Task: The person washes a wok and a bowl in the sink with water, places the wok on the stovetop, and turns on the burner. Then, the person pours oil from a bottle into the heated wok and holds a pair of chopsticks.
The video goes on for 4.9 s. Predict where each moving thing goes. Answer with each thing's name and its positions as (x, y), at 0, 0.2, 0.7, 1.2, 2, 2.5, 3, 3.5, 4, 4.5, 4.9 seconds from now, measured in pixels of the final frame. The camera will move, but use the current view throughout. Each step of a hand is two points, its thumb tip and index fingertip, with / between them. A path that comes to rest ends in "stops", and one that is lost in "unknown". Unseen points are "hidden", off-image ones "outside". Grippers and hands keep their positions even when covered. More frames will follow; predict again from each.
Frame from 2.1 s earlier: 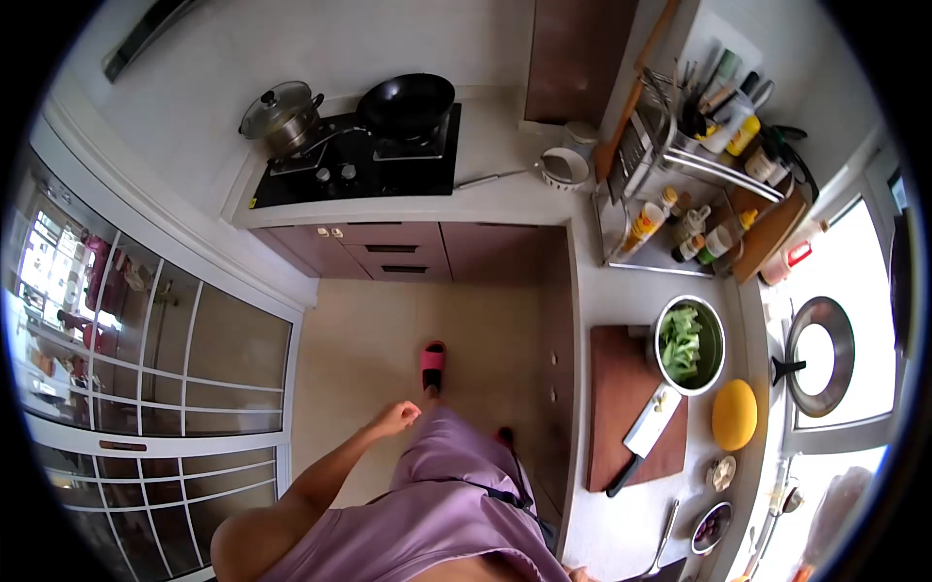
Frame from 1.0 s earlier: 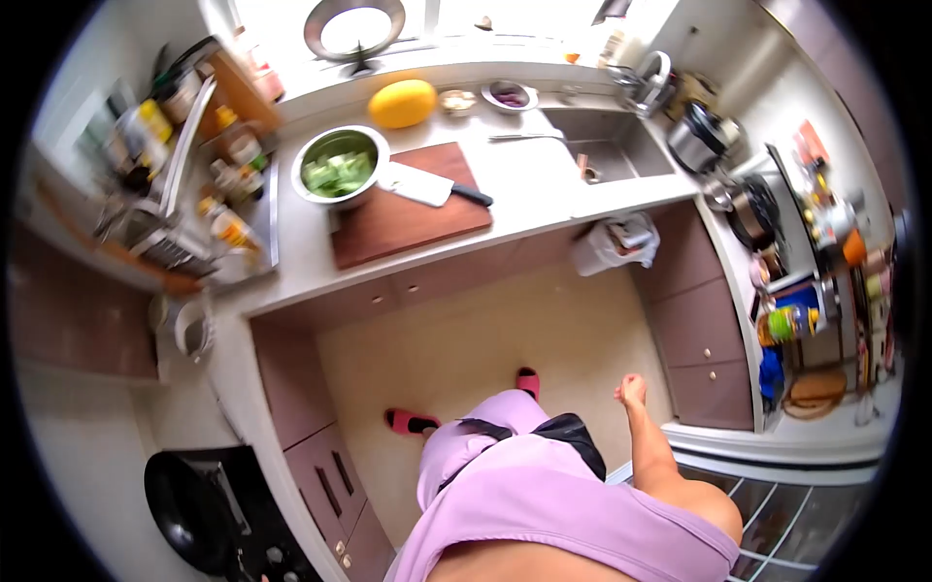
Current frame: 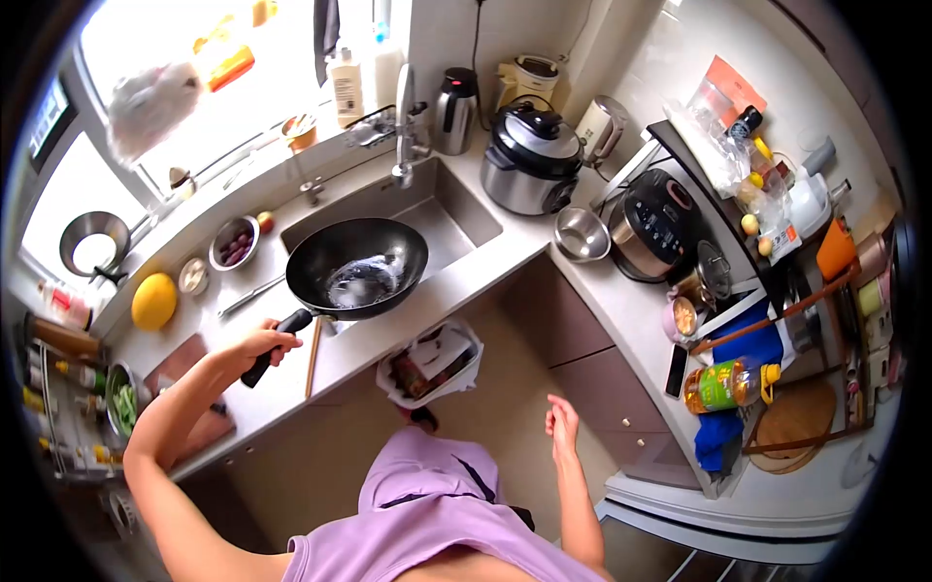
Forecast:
black wok: (355, 268) (387, 238) (404, 222) (403, 231) (397, 233) (397, 233) (404, 219) (404, 208) (361, 210) (394, 203) (409, 208)
gooseneck faucet with flexible spray head: (403, 172) (403, 172) (403, 172) (403, 172) (399, 178) (388, 180) (391, 167) (395, 175) (381, 167) (402, 176) (402, 176)
left hand: (301, 343)/(286, 340) (352, 287)/(338, 290) (392, 274)/(383, 280) (386, 280)/(374, 289) (379, 287)/(368, 293) (379, 286)/(368, 295) (392, 258)/(402, 263) (410, 244)/(402, 247) (388, 259)/(375, 262) (404, 244)/(396, 248) (413, 251)/(406, 254)
right hand: (554, 407)/(548, 401) (557, 371)/(551, 364) (419, 131)/(421, 142) (427, 142)/(425, 146) (400, 187)/(390, 173) (388, 187)/(382, 173) (392, 174)/(387, 157) (396, 180)/(391, 162) (381, 171)/(383, 155) (414, 162)/(422, 152) (422, 132)/(427, 122)

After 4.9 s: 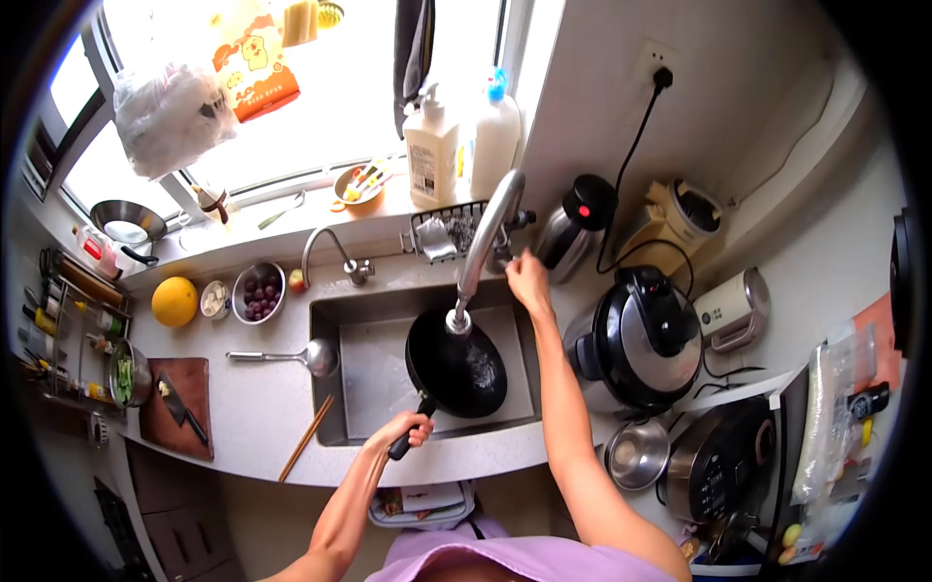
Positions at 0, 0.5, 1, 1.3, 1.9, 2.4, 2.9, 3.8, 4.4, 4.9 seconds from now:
black wok: (454, 362) (450, 355) (447, 360) (446, 360) (441, 369) (436, 365) (429, 360) (429, 366) (436, 367) (441, 364)
left hand: (432, 422)/(422, 425) (414, 420)/(402, 426) (409, 424)/(398, 425) (407, 426)/(397, 424) (387, 423)/(378, 416) (379, 418)/(371, 415) (377, 412)/(371, 408) (379, 413)/(371, 409) (378, 423)/(380, 415) (367, 426)/(377, 420)
right hand: (514, 257)/(527, 241) (506, 79)/(506, 93) (495, 69)/(509, 86) (464, 53)/(485, 56) (433, 370)/(450, 344) (412, 395)/(411, 370) (412, 405)/(410, 387) (485, 395)/(488, 378) (462, 357)/(449, 337) (431, 342)/(442, 320)

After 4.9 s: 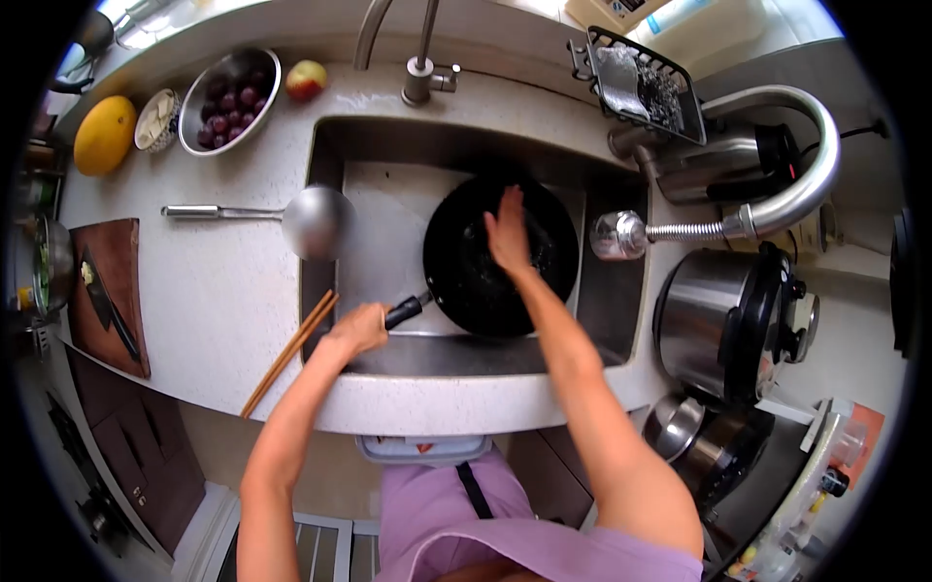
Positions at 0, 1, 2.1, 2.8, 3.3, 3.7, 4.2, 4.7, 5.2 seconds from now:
steel wool scourer: (661, 96) (661, 96) (660, 92) (524, 224) (527, 192) (542, 208) (502, 191) (458, 235) (504, 254)
left hand: (374, 329)/(388, 319) (373, 322)/(386, 313) (368, 312)/(378, 302) stops
right hand: (487, 215)/(509, 189) (424, 270)/(423, 239) (665, 94)/(683, 65) (523, 235)/(523, 217) (521, 202)/(516, 187) (530, 213)/(531, 203) (497, 204)/(494, 185) (462, 248)/(454, 231) (507, 261)/(501, 247)

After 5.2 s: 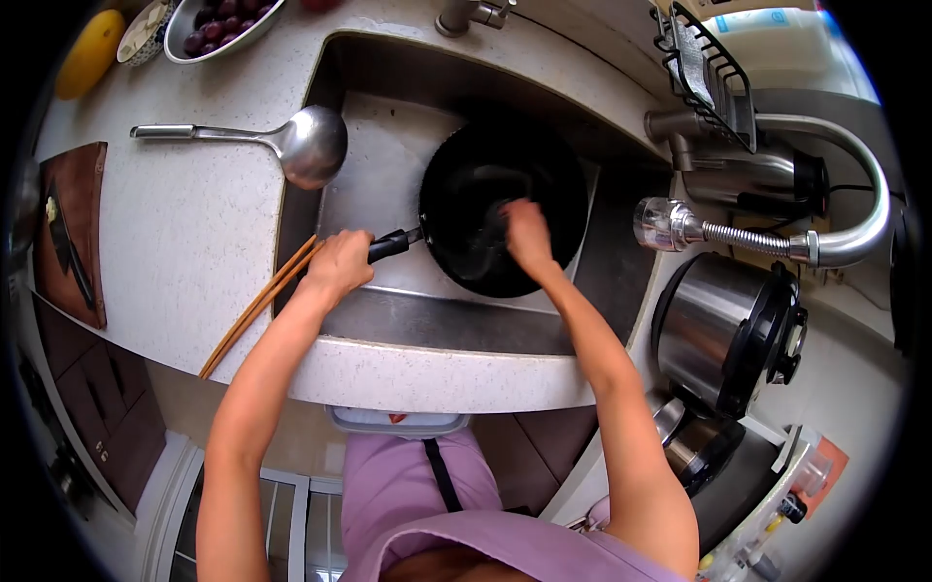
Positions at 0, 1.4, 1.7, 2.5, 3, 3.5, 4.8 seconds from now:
black wok: (502, 208) (497, 206) (500, 208) (613, 245) (625, 228) (620, 252) (516, 213)
steel wool scourer: (507, 217) (493, 254) (517, 131) (631, 216) (702, 158) (705, 173) (486, 241)
left hand: (354, 260)/(367, 247) (352, 263)/(366, 244) (355, 262)/(371, 244) (520, 341)/(513, 327) (522, 419)/(504, 404) (533, 417)/(510, 405) (385, 280)/(378, 271)
right hand: (511, 226)/(507, 209) (511, 264)/(494, 257) (524, 153)/(522, 146) (627, 230)/(649, 205) (697, 164)/(709, 151) (696, 178)/(715, 165) (500, 253)/(488, 242)

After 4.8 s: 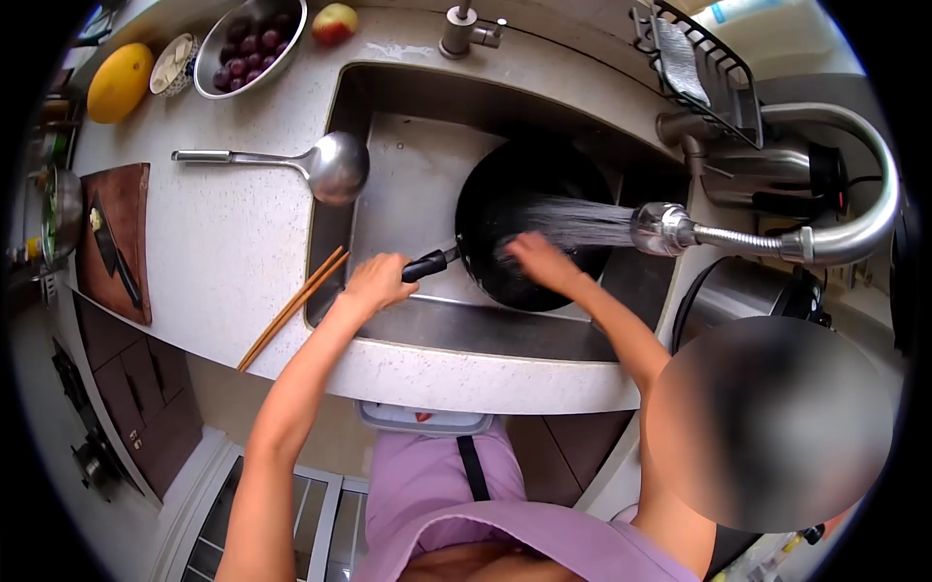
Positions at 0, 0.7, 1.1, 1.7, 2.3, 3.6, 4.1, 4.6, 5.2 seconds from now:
steel wool scourer: (510, 250) (485, 226) (493, 177) (546, 252) (486, 219) (575, 177) (587, 185) (566, 176) (483, 233)
right hand: (523, 262)/(511, 251) (492, 236)/(485, 220) (483, 188)/(491, 173) (553, 254)/(541, 240) (501, 228)/(489, 212) (557, 191)/(565, 166) (570, 200)/(571, 179) (546, 188)/(554, 166) (484, 242)/(474, 221)

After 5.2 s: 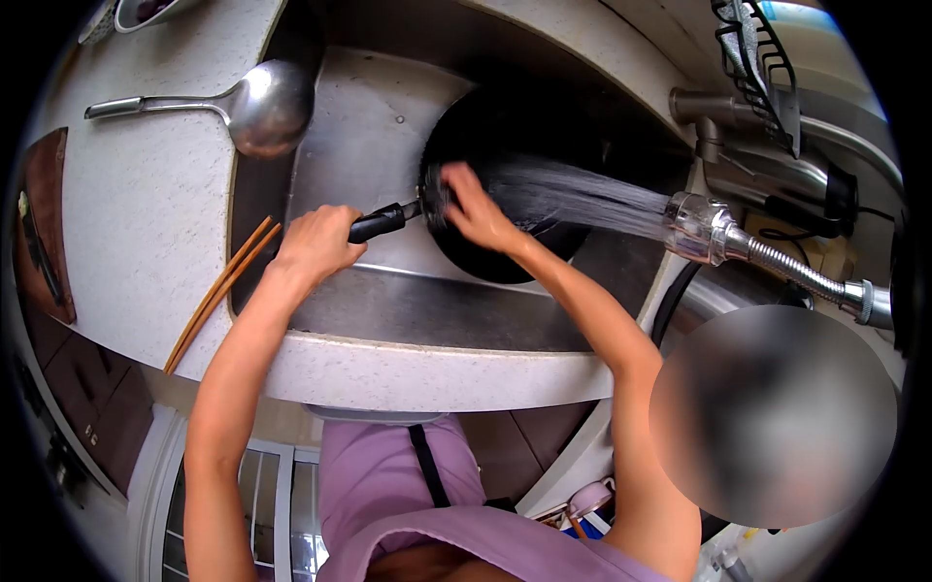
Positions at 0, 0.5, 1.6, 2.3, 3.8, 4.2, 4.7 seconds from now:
black wok: (513, 182) (523, 184) (612, 221) (642, 243) (510, 361) (475, 347) (464, 314)
steel wool scourer: (446, 194) (578, 125) (499, 219) (463, 240) (824, 123) stops
left hand: (356, 240)/(355, 231) (361, 249)/(363, 230) (505, 333)/(502, 312) (549, 374)/(543, 365) (385, 501)/(374, 492) (379, 491)/(369, 472) (394, 468)/(373, 458)
right hand: (450, 206)/(440, 180) (568, 142)/(566, 125) (503, 234)/(492, 219) (473, 263)/(464, 240) (687, 240)/(694, 224) (870, 325)/(865, 309) unknown

